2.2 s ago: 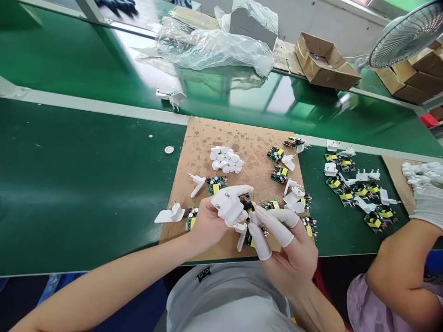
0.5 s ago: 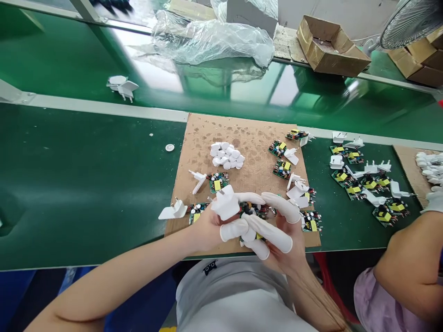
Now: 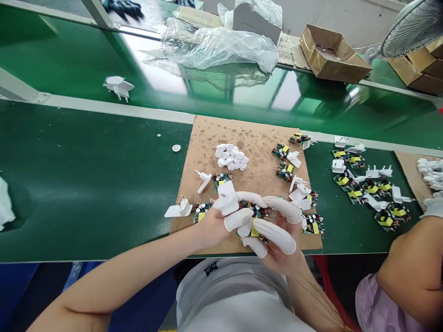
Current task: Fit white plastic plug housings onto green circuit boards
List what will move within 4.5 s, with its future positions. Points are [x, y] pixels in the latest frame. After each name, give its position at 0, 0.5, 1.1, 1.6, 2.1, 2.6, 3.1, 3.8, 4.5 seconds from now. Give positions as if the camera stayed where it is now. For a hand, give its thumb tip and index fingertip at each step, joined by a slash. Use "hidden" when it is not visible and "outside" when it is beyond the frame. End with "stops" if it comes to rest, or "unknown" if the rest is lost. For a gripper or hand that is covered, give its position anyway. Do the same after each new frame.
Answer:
green circuit board with white plug: [251, 221] [263, 226] [262, 220] [264, 220] [262, 220] [260, 222] [264, 223] [268, 221] hidden
soft white putty pad: [245, 228] [255, 227] [254, 220] [258, 221] [252, 222] [249, 221] [249, 223] [256, 219] hidden
left hand: [253, 211]/[259, 210] [252, 229]/[272, 208] [251, 225]/[257, 219] [254, 223]/[257, 217] unknown
right hand: [249, 234]/[249, 228] [244, 257]/[260, 216] [251, 232]/[262, 208] [256, 229]/[263, 208] [251, 236]/[257, 210] [248, 234]/[261, 212] [249, 234]/[257, 209] [252, 233]/[259, 206] unknown

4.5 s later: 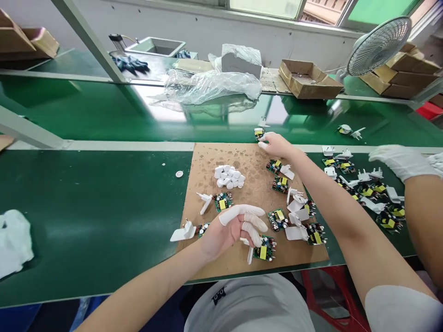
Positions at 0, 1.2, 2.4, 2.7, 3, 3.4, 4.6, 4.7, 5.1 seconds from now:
green circuit board with white plug: [276, 166] [246, 213] [250, 211] [246, 206] [245, 205] [248, 206] [252, 211] [252, 210] [245, 214]
soft white putty pad: hidden hidden hidden [245, 164] [249, 163] [247, 212] [250, 216] [249, 215] [247, 218]
left hand: [241, 206]/[265, 216] [250, 203]/[250, 210] [247, 201]/[254, 201] [244, 199]/[249, 200] [242, 197]/[248, 200] [244, 202]/[253, 199] [246, 213]/[255, 205] [251, 216]/[255, 205] [253, 210]/[249, 207]

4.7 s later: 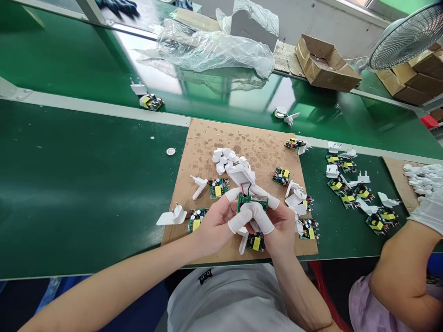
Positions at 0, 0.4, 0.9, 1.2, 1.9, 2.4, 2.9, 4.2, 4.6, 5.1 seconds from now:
green circuit board with white plug: [253, 202] [244, 205] [251, 206] [252, 202] [255, 206] [253, 208] [252, 209] [255, 208] [251, 208] [252, 206]
left hand: [255, 211]/[256, 197] [257, 204]/[250, 199] [261, 212]/[255, 208] [250, 200]/[254, 200] [256, 215]/[260, 200] [255, 214]/[261, 195] [242, 203]/[259, 191] [247, 213]/[260, 196] [246, 213]/[260, 195] [252, 208]/[257, 198]
right hand: [251, 204]/[244, 190] [254, 210]/[240, 197] [258, 206]/[247, 193] [249, 209]/[250, 183] [259, 208]/[250, 186] [261, 200]/[249, 189] [241, 210]/[246, 186] [252, 211]/[249, 191] [259, 205]/[249, 191] [261, 199]/[247, 193]

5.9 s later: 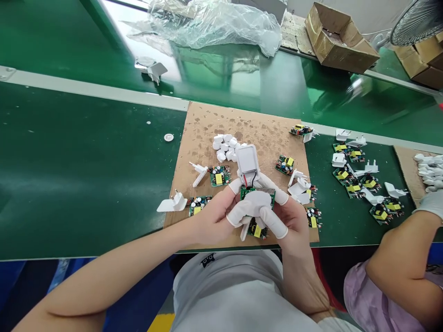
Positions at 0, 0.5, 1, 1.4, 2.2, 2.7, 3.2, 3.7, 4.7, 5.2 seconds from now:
left hand: [251, 206]/[266, 185] [244, 202]/[262, 182] [248, 199]/[263, 181] [251, 196]/[262, 186] [257, 204]/[265, 186] [251, 200]/[265, 187] [255, 204]/[266, 188] [251, 196]/[260, 185] [254, 198]/[264, 188] [250, 189]/[263, 177]
right hand: [258, 209]/[256, 179] [251, 204]/[253, 178] [259, 198]/[252, 176] [248, 212]/[251, 176] [260, 195]/[248, 183] [266, 187]/[255, 182] [264, 201]/[256, 179] [253, 221]/[254, 180] [260, 198]/[256, 181] [256, 209]/[255, 188]

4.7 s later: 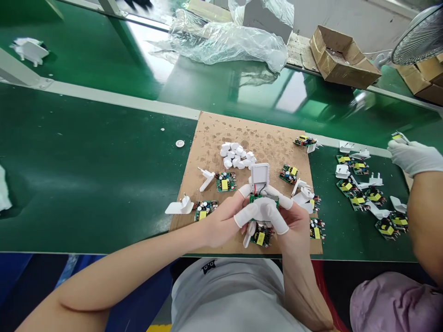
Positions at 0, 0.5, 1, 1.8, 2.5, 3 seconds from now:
green circuit board with white plug: [264, 203] [260, 204] [257, 205] [255, 201] [253, 197] [252, 202]
soft white putty pad: hidden hidden hidden hidden [243, 147] [273, 191]
left hand: [260, 205]/[269, 196] [257, 196]/[268, 185] [259, 206]/[259, 188] [258, 199]/[256, 190] [252, 193]/[256, 189] [250, 206]/[251, 183]
right hand: [265, 206]/[261, 189] [261, 216]/[262, 195] [248, 152]/[239, 152] [246, 154]/[238, 147] [248, 157]/[241, 153] [274, 196]/[266, 190]

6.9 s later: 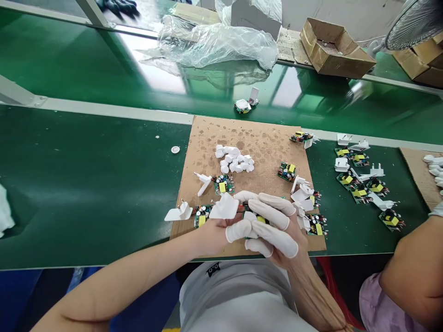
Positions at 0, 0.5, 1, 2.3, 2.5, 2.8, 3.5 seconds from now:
green circuit board with white plug: [253, 221] [256, 224] [256, 228] [260, 102] stops
green circuit board with white plug: [301, 137] [301, 137] [301, 137] [304, 137] [302, 137] [273, 163] [253, 211]
right hand: [248, 236]/[250, 225] [242, 239]/[247, 213] [255, 245]/[251, 218] [306, 150]/[308, 130] [307, 147]/[306, 136] [292, 167]/[281, 161] [255, 163]/[246, 162]

